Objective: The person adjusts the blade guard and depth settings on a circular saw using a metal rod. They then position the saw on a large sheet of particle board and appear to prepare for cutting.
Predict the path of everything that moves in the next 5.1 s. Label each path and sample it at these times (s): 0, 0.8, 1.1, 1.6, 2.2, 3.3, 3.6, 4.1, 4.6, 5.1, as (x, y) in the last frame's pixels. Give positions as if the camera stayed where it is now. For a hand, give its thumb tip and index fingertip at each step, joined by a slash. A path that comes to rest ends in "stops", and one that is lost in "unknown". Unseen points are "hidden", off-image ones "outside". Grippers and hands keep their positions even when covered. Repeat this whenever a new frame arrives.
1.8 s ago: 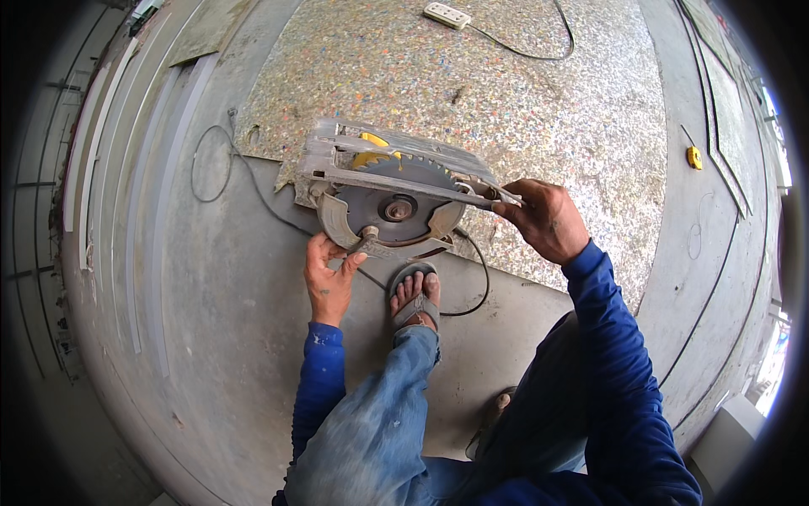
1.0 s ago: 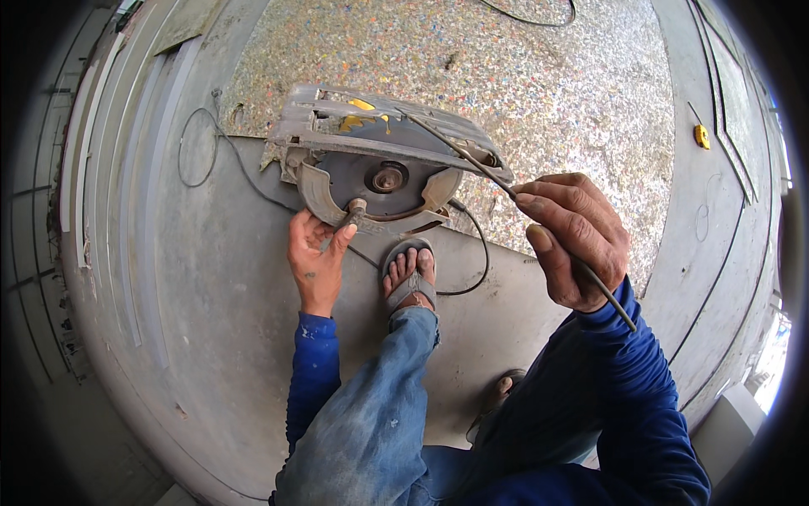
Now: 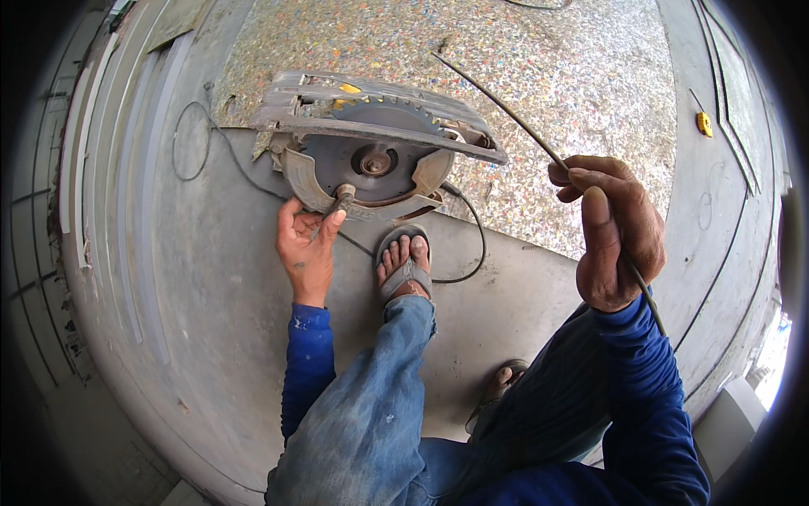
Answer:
thin metal rod: (564, 167) (508, 189) (524, 187) (574, 166) (512, 187) (529, 191) (543, 188) (503, 176) (537, 179) (544, 184)
left hand: (340, 212)/(307, 195) (341, 213)/(307, 196) (341, 213)/(305, 194) (344, 211)/(297, 188) (342, 212)/(293, 192) (343, 210)/(293, 190) (344, 210)/(293, 191) (349, 205)/(295, 184) stops
right hand: (574, 187)/(571, 174) (521, 215)/(522, 205) (538, 198)/(538, 198) (609, 171)/(592, 170) (527, 200)/(531, 202) (541, 194)/(550, 206) (561, 184)/(561, 195) (514, 201)/(520, 188) (551, 185)/(551, 187) (559, 187)/(562, 197)

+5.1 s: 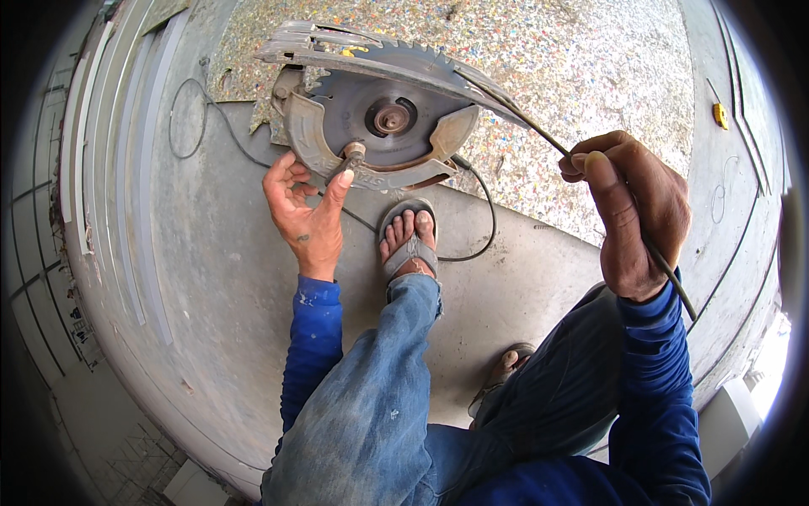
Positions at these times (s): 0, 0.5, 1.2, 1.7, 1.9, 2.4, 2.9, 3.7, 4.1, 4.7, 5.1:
thin metal rod: (571, 157) (593, 158) (547, 151) (577, 162) (608, 129) (548, 144) (598, 140) (561, 151) (543, 123) (562, 157) (566, 157)
right hand: (588, 161)/(590, 173) (618, 148)/(606, 158) (559, 164)/(565, 166) (584, 143)/(598, 173) (629, 125)/(612, 139) (550, 161)/(562, 160) (601, 122)/(601, 142) (571, 150)/(579, 166) (565, 156)/(555, 131) (564, 166)/(597, 193) (565, 167)/(595, 193)

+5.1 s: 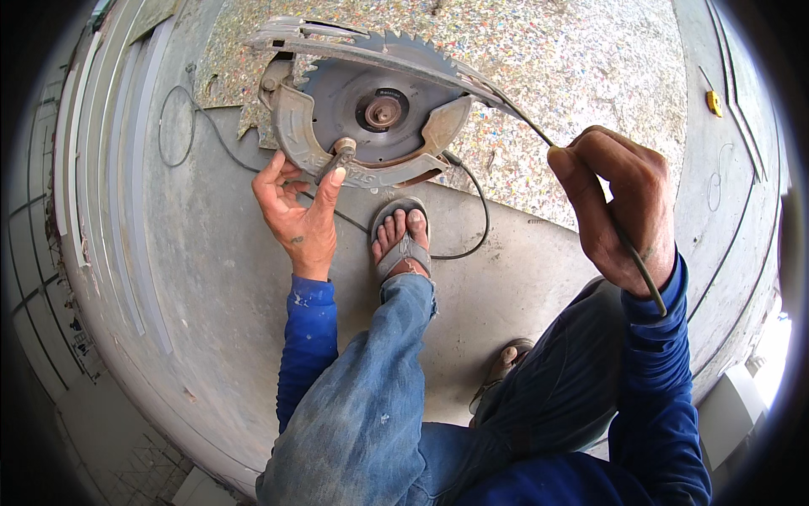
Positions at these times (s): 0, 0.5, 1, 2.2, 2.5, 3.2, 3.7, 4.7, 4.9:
thin metal rod: (556, 149) (579, 126) (495, 124) (572, 86) (499, 117) (571, 203) (630, 155) (573, 127) (577, 126)
right hand: (556, 159)/(588, 185) (572, 136)/(584, 138) (514, 158)/(511, 139) (589, 127)/(579, 87) (516, 163)/(510, 128) (547, 186)/(557, 193) (716, 160)/(664, 132) (592, 122)/(578, 124) (607, 107)/(583, 104)

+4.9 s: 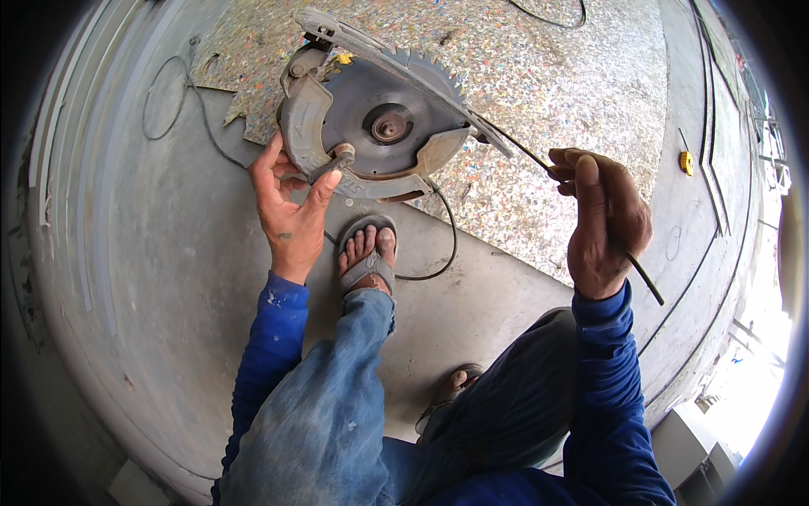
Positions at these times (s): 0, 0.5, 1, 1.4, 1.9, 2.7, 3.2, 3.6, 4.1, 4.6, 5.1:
gray and yellow circular saw: (380, 113) (380, 113) (378, 115) (379, 114) (381, 112) (390, 110) (387, 111) (396, 104) (399, 103) (409, 98) (423, 94)
thin metal rod: (561, 176) (525, 177) (563, 190) (513, 154) (536, 179) (533, 179) (531, 174) (539, 173) (541, 172) (537, 171) (549, 159)
right hand: (592, 164)/(570, 157) (520, 199)/(525, 192) (579, 172)/(555, 191) (513, 197)/(521, 158) (545, 193)/(536, 183) (524, 174)/(521, 167) (521, 169)/(520, 167) (529, 168)/(528, 168) (530, 165)/(529, 168) (528, 162)/(528, 161) (537, 153)/(535, 145)

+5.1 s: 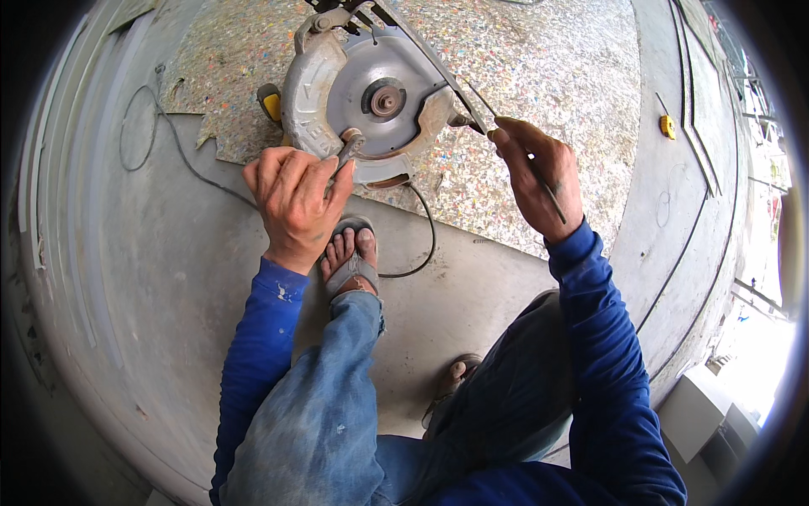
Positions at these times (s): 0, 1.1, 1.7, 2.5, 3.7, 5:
thin metal rod: (516, 139) (547, 113) (513, 174) (473, 135) (465, 132) (445, 130)
left hand: (343, 163)/(335, 160) (363, 229)/(358, 212) (367, 255)/(362, 250) stops
right hand: (501, 135)/(500, 127) (538, 129)/(531, 106) (503, 167)/(500, 169) (487, 169)/(474, 138) (480, 165)/(466, 135) (462, 159)/(445, 129)

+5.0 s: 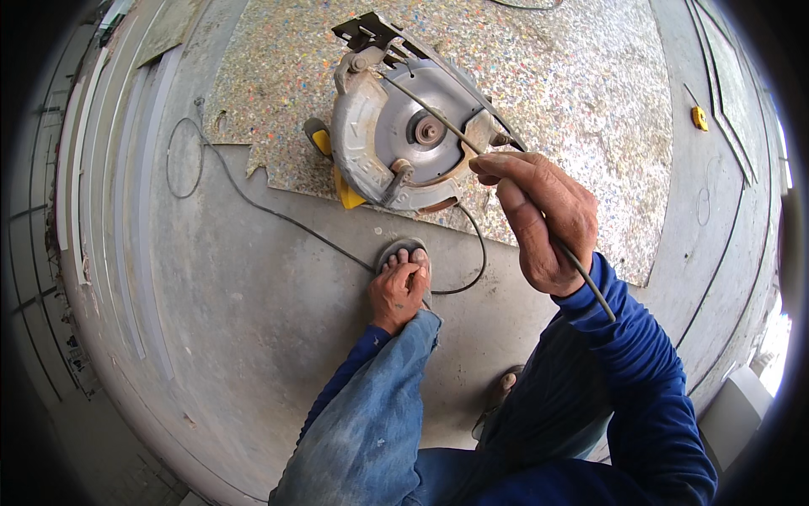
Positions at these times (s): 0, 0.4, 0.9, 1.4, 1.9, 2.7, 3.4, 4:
thin metal rod: (488, 162) (501, 169) (503, 167) (498, 166) (508, 170) (508, 171) (531, 156) (528, 157)
right hand: (506, 188)/(488, 162) (523, 195)/(505, 172) (523, 196)/(507, 172) (518, 190)/(501, 167) (531, 194)/(514, 173) (529, 191)/(512, 174) (544, 178)/(532, 162) (545, 182)/(531, 165)

